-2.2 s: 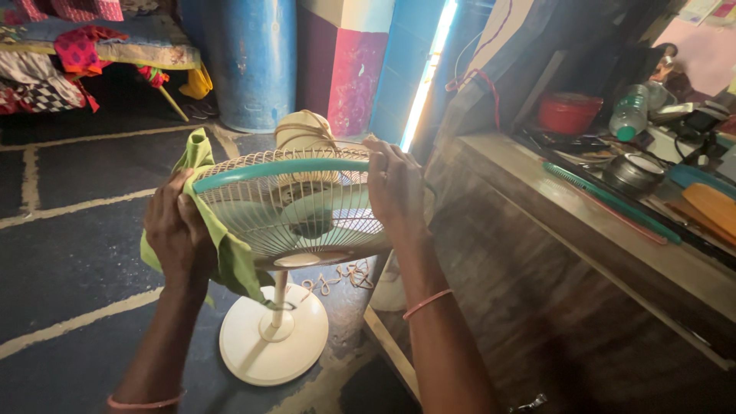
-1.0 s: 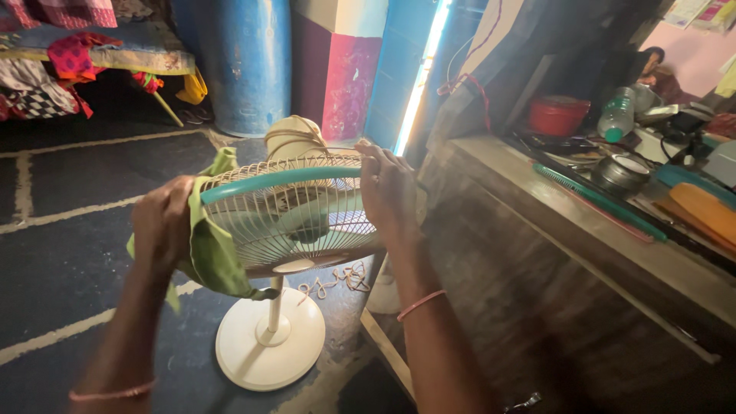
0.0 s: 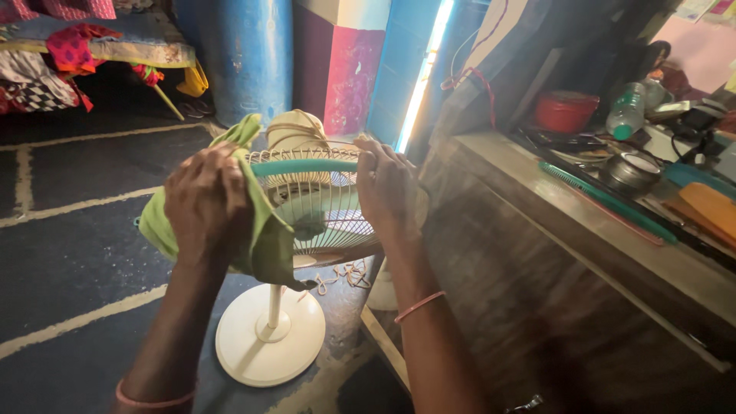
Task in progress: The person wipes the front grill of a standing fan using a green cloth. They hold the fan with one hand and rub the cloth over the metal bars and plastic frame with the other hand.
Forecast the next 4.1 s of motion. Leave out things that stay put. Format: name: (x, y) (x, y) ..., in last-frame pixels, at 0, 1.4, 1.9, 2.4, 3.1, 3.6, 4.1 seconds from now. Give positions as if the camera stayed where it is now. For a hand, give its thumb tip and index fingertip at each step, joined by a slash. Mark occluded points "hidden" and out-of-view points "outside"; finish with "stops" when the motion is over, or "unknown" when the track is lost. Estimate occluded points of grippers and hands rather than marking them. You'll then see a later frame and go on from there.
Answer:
green cloth: (241, 219) (375, 205) (368, 203) (378, 193) (388, 211) (380, 199) (333, 197)
left hand: (231, 164)/(231, 151) (309, 176)/(264, 136) (321, 182)/(271, 155) (309, 164)/(261, 142) (310, 171)/(265, 144) (309, 179)/(265, 145) (307, 168)/(275, 143)
right hand: (370, 149)/(359, 138) (406, 178)/(393, 155) (364, 172)/(375, 149) (391, 158)/(394, 144) (401, 159)/(405, 146) (379, 140)/(371, 136) (311, 142)/(308, 139)

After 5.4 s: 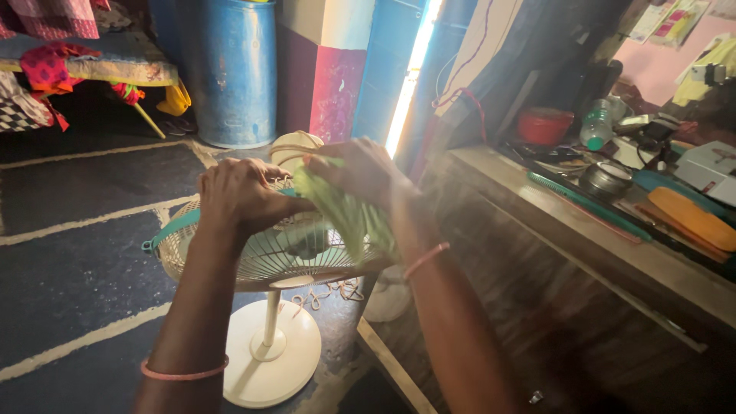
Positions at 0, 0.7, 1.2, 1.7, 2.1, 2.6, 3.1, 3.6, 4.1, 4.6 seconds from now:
green cloth: (347, 209) (334, 211) (335, 204) (349, 176) (358, 175) (371, 178) (397, 189) (358, 172) (388, 191) (392, 178)
left hand: (325, 213)/(281, 175) (308, 166)/(279, 180) (317, 164)/(274, 185) (298, 167)/(280, 183) (296, 169)/(279, 187) (299, 166)/(281, 181) (299, 165)/(284, 187) (297, 168)/(280, 184) (296, 170)/(280, 186) (289, 169)/(280, 176)
right hand: (307, 159)/(315, 157) (340, 162)/(334, 161) (346, 186)/(345, 157) (381, 195)/(366, 178) (349, 216)/(359, 201) (341, 205)/(357, 179) (402, 187)/(400, 174) (336, 199)/(336, 174) (397, 182)/(389, 168) (398, 194)/(395, 178)

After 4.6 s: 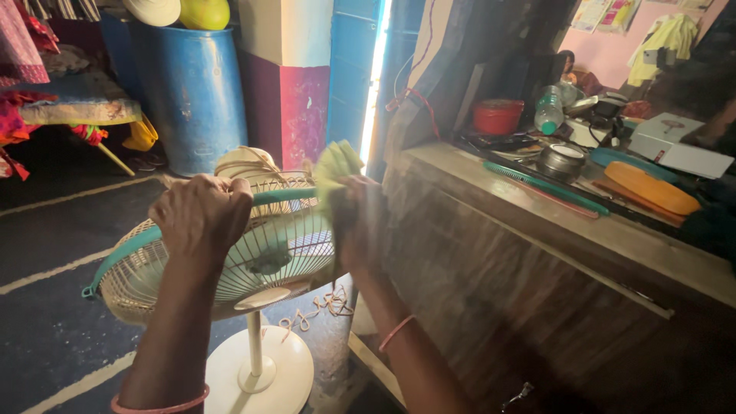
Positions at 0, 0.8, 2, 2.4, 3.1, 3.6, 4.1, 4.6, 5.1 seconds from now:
green cloth: (338, 184) (351, 199) (294, 178) (296, 211) (306, 189) (343, 215) (363, 223) (268, 200) (271, 219)
left hand: (232, 187)/(226, 195) (227, 185)/(226, 188) (231, 187)/(229, 192) (237, 182)/(223, 201) (227, 192)/(225, 202) (233, 187)/(224, 195) (223, 190)/(221, 194) (229, 188)/(220, 205) (230, 187)/(217, 174)
right hand: (346, 199)/(343, 183) (350, 211)/(353, 187) (278, 228)/(281, 196) (266, 168)/(276, 166) (290, 228)/(303, 213) (296, 248)/(303, 231) (320, 252)/(321, 248) (264, 193)/(259, 177) (255, 180)/(243, 174)

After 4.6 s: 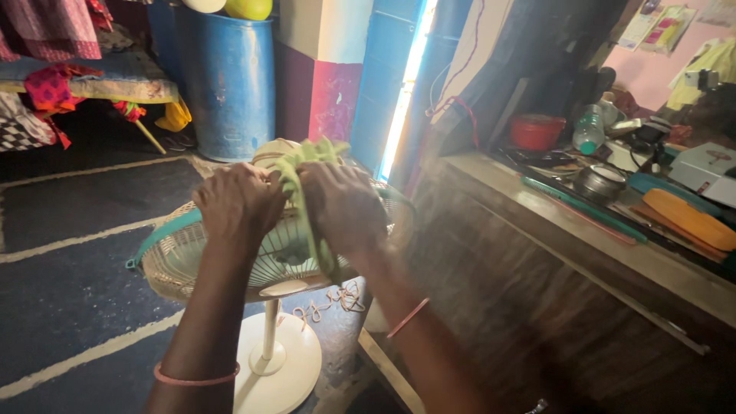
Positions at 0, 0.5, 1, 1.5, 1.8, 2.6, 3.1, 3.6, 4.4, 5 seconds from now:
green cloth: (313, 190) (310, 208) (303, 186) (301, 182) (297, 179) (320, 184) (337, 189) (352, 183) (337, 184) (320, 196)
left hand: (274, 174)/(262, 190) (276, 174)/(262, 159) (276, 170)/(270, 180) (276, 173)/(273, 198) (277, 180)/(268, 201) (274, 177)/(264, 199) stops
right hand: (311, 182)/(306, 166) (300, 169)/(287, 162) (286, 162)/(294, 166) (280, 163)/(300, 173) (284, 143)/(301, 162) (307, 201)/(314, 175) (341, 181)/(337, 168) (360, 184)/(349, 175) (335, 177)/(328, 167) (304, 193)/(297, 170)

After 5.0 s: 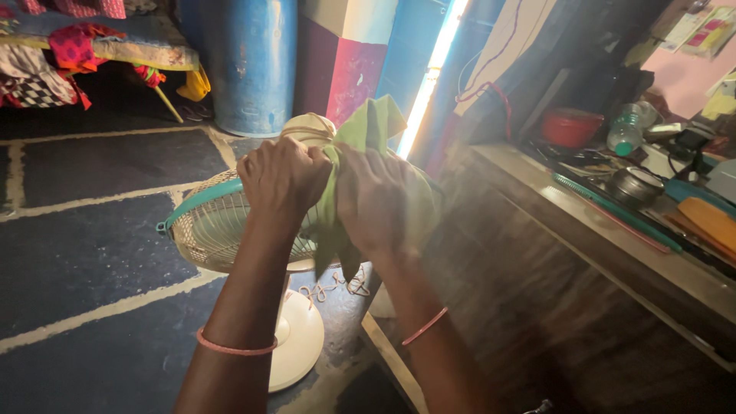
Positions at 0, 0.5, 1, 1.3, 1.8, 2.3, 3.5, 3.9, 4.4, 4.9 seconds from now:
green cloth: (359, 173) (364, 168) (356, 185) (356, 163) (363, 180) (369, 159) (364, 177) (384, 168) (380, 169) (374, 197)
left hand: (310, 150)/(300, 167) (309, 149)/(298, 168) (311, 147)/(301, 170) (312, 147)/(305, 150) (330, 159)/(315, 133) (328, 156)/(317, 129) (325, 159)/(320, 142) stops
right hand: (343, 167)/(338, 143) (350, 171)/(347, 144) (342, 145)/(338, 135) (350, 180)/(342, 161) (357, 148)/(348, 141) (344, 176)/(344, 152) (345, 147)/(345, 135) (351, 187)/(353, 157) (365, 162)/(363, 142) (374, 140)/(371, 140)

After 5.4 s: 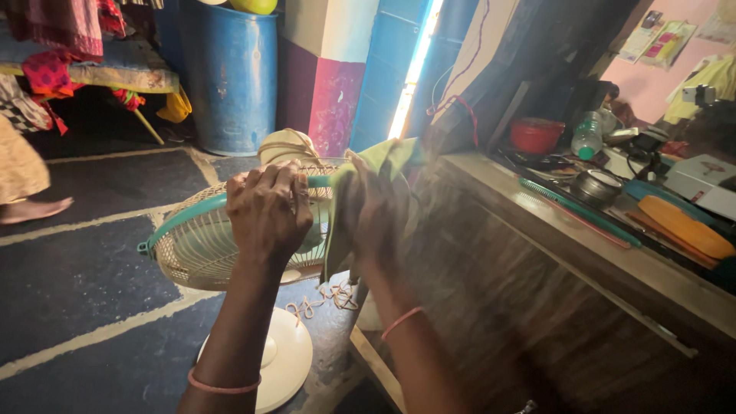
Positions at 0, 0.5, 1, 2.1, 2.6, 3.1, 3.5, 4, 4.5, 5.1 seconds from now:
green cloth: (362, 190) (364, 190) (335, 203) (333, 187) (334, 210) (350, 185) (344, 210) (359, 196) (356, 203) (375, 224)
right hand: (354, 182)/(354, 159) (358, 171)/(351, 151) (312, 152)/(318, 166) (319, 165)/(320, 153) (317, 153)/(325, 163) (326, 184)/(333, 159) (329, 151)/(332, 154) (344, 181)/(350, 156) (359, 165)/(358, 155) (376, 160)/(376, 167)

